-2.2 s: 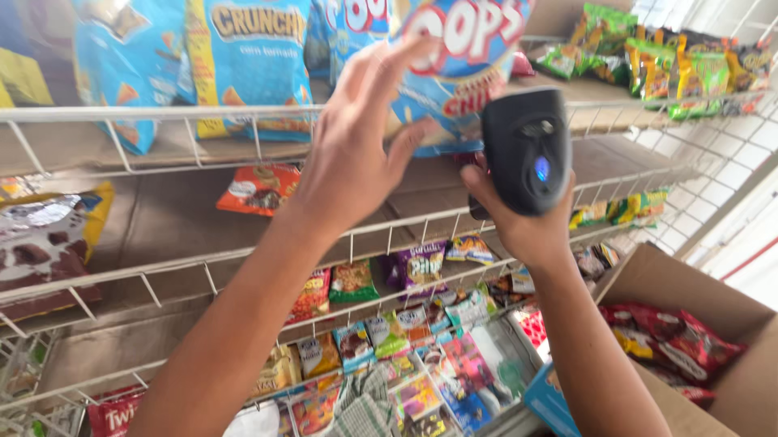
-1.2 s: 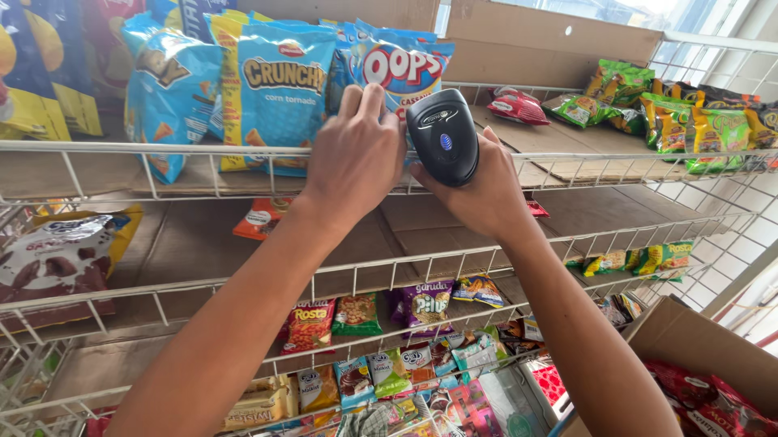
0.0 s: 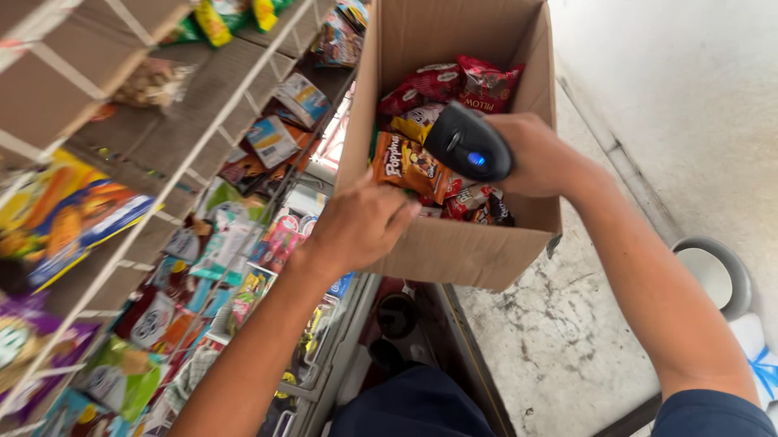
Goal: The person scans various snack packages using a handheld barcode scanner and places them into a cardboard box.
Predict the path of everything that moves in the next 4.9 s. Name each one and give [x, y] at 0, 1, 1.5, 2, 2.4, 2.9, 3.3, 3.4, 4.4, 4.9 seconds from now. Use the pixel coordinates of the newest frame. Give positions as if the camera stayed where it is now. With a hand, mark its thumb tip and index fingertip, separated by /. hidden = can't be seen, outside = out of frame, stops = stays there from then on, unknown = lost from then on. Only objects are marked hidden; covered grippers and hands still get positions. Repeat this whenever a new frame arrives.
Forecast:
black handheld barcode scanner: [469, 143] [414, 195] [408, 165] [364, 265] outside [242, 412] outside outside outside outside
orange Poppins snack bag: [410, 166] [396, 151] [379, 109] [279, 153] [191, 364] outside outside outside outside outside
left hand: [420, 205]/[402, 210] [427, 247]/[384, 235] [421, 240]/[399, 189] [289, 265]/[247, 189] [234, 373]/[232, 330] outside outside outside outside outside
right hand: [482, 179]/[471, 144] [443, 191]/[436, 185] [437, 176]/[413, 154] [416, 266]/[353, 215] outside outside/[241, 426] outside outside outside outside

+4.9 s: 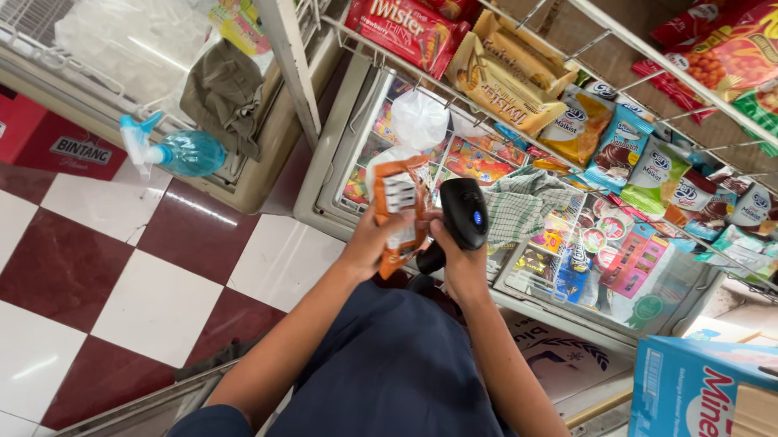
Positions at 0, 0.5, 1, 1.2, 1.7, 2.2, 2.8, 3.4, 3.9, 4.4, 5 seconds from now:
black handheld barcode scanner: [463, 215] [454, 210] [457, 207] [459, 209] [436, 217] [445, 204] [405, 237] [450, 225] [517, 226] [565, 212] [561, 212]
orange Poppins snack bag: [399, 212] [385, 202] [380, 185] [386, 185] [383, 181] [390, 180] [344, 152] [387, 163] [472, 203] [477, 185] [486, 183]
left hand: [410, 215]/[414, 198] [384, 210]/[355, 172] [374, 204]/[341, 168] [369, 204]/[360, 182] [377, 204]/[386, 204] [388, 215]/[385, 203] [365, 196]/[358, 182] [381, 208]/[380, 197] [434, 270]/[446, 221] [460, 205]/[453, 155] [457, 171]/[461, 165]
right hand: [433, 226]/[433, 213] [420, 223]/[430, 208] [424, 221]/[434, 213] [423, 223]/[435, 212] [404, 235]/[414, 222] [411, 215]/[421, 207] [382, 255]/[387, 255] [413, 234]/[424, 215] [470, 223]/[486, 199] [495, 222]/[526, 193] [489, 216]/[506, 199]

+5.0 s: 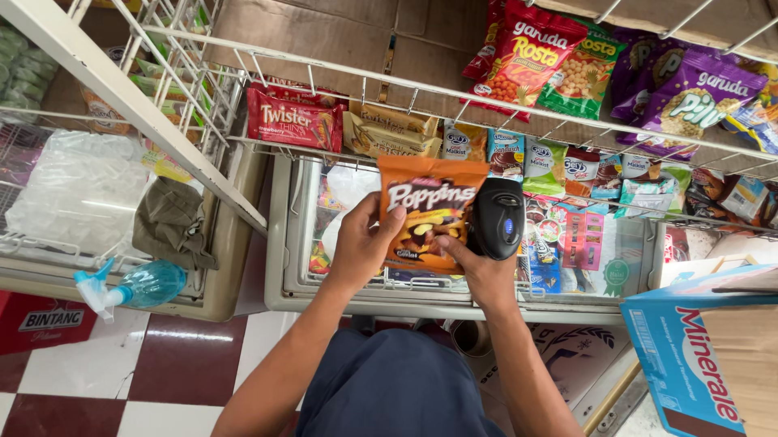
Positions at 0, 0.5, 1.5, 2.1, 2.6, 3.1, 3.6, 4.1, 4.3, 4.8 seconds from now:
black handheld barcode scanner: [496, 218] [485, 223] [575, 236] [712, 273] outside outside outside outside outside outside
orange Poppins snack bag: [428, 214] [415, 224] [497, 217] [648, 156] outside outside outside outside outside outside
left hand: [400, 212]/[404, 205] [380, 197]/[398, 198] [470, 199]/[471, 174] [598, 213]/[607, 139] [715, 164]/[699, 63] outside outside outside outside outside
right hand: [440, 240]/[449, 221] [434, 247]/[445, 219] [515, 236]/[544, 203] [635, 258]/[672, 243] [696, 237]/[746, 218] outside outside outside outside outside

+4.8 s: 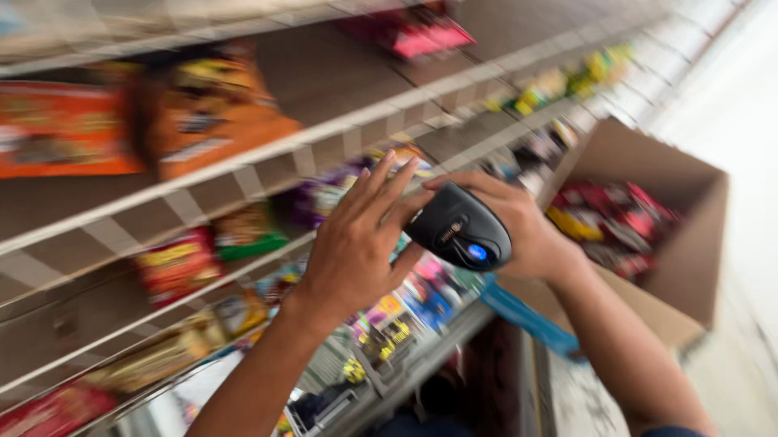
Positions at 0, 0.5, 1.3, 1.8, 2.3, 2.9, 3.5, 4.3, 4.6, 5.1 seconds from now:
black handheld barcode scanner: [459, 227] [643, 225] [597, 275] [597, 270] [623, 247] [540, 262] [421, 294] [395, 319] [379, 324] [387, 335]
yellow and brown Gery Snack Bantal bag: [574, 223] [574, 223] [565, 211] [554, 229] [624, 199] [467, 248] [364, 345] [351, 378] [360, 399] [352, 400]
left hand: [424, 241]/[425, 197] [557, 228]/[557, 213] [558, 241]/[560, 239] [542, 254]/[544, 255] [594, 212]/[600, 208] [409, 226]/[415, 224] [352, 338]/[310, 309] [315, 369]/[275, 361] [359, 391]/[351, 374] [331, 386]/[328, 379]
right hand: [457, 251]/[436, 197] [647, 251]/[646, 212] [620, 269]/[599, 260] [621, 277]/[596, 250] [636, 261]/[622, 226] [510, 268]/[518, 242] [403, 321]/[405, 303] [382, 354]/[380, 334] [370, 351]/[366, 336] [368, 370]/[368, 344]

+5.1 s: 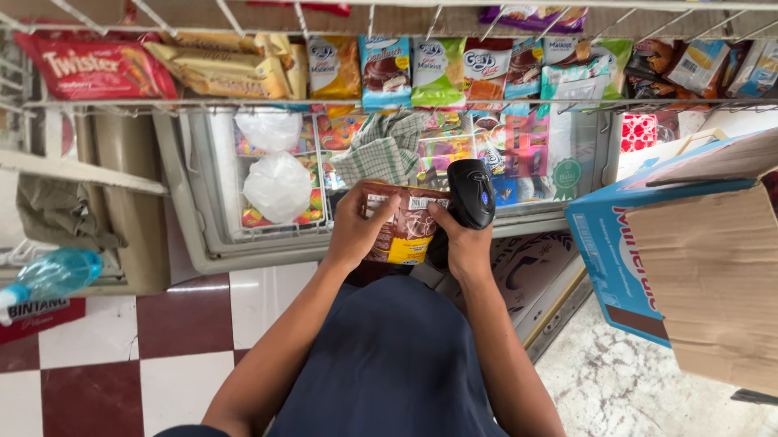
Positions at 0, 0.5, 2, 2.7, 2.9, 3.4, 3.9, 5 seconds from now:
black handheld barcode scanner: [470, 194] [452, 203] [377, 163] [263, 55] outside hidden hidden hidden
yellow and brown Gery Snack Bantal bag: [402, 225] [390, 239] [321, 206] [95, 31] outside hidden hidden hidden
left hand: [395, 200]/[392, 193] [386, 215]/[389, 211] [354, 282]/[347, 263] outside outside unknown
right hand: [431, 211]/[446, 189] [420, 219]/[430, 199] [362, 212]/[365, 183] [218, 116]/[205, 63] [24, 105]/outside unknown

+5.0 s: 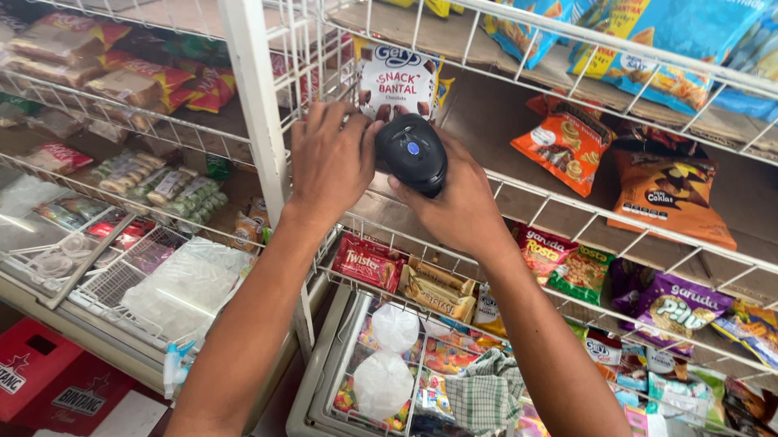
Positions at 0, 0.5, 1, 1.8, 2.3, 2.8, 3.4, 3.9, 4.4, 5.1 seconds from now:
black handheld barcode scanner: [411, 153] [522, 345] outside outside outside outside outside outside [450, 420] [467, 410]
yellow and brown Gery Snack Bantal bag: [397, 83] [398, 156] hidden hidden hidden hidden hidden hidden hidden hidden
red Chocolatos snack packets: hidden hidden outside outside outside outside outside outside outside [380, 392]
left hand: [377, 126]/[368, 123] [492, 328]/[496, 310] outside outside outside outside outside outside outside [338, 400]/[330, 397]
right hand: [392, 184]/[406, 126] [515, 374]/[520, 321] outside outside outside outside outside outside/[479, 420] outside/[440, 413] [441, 417]/[451, 415]

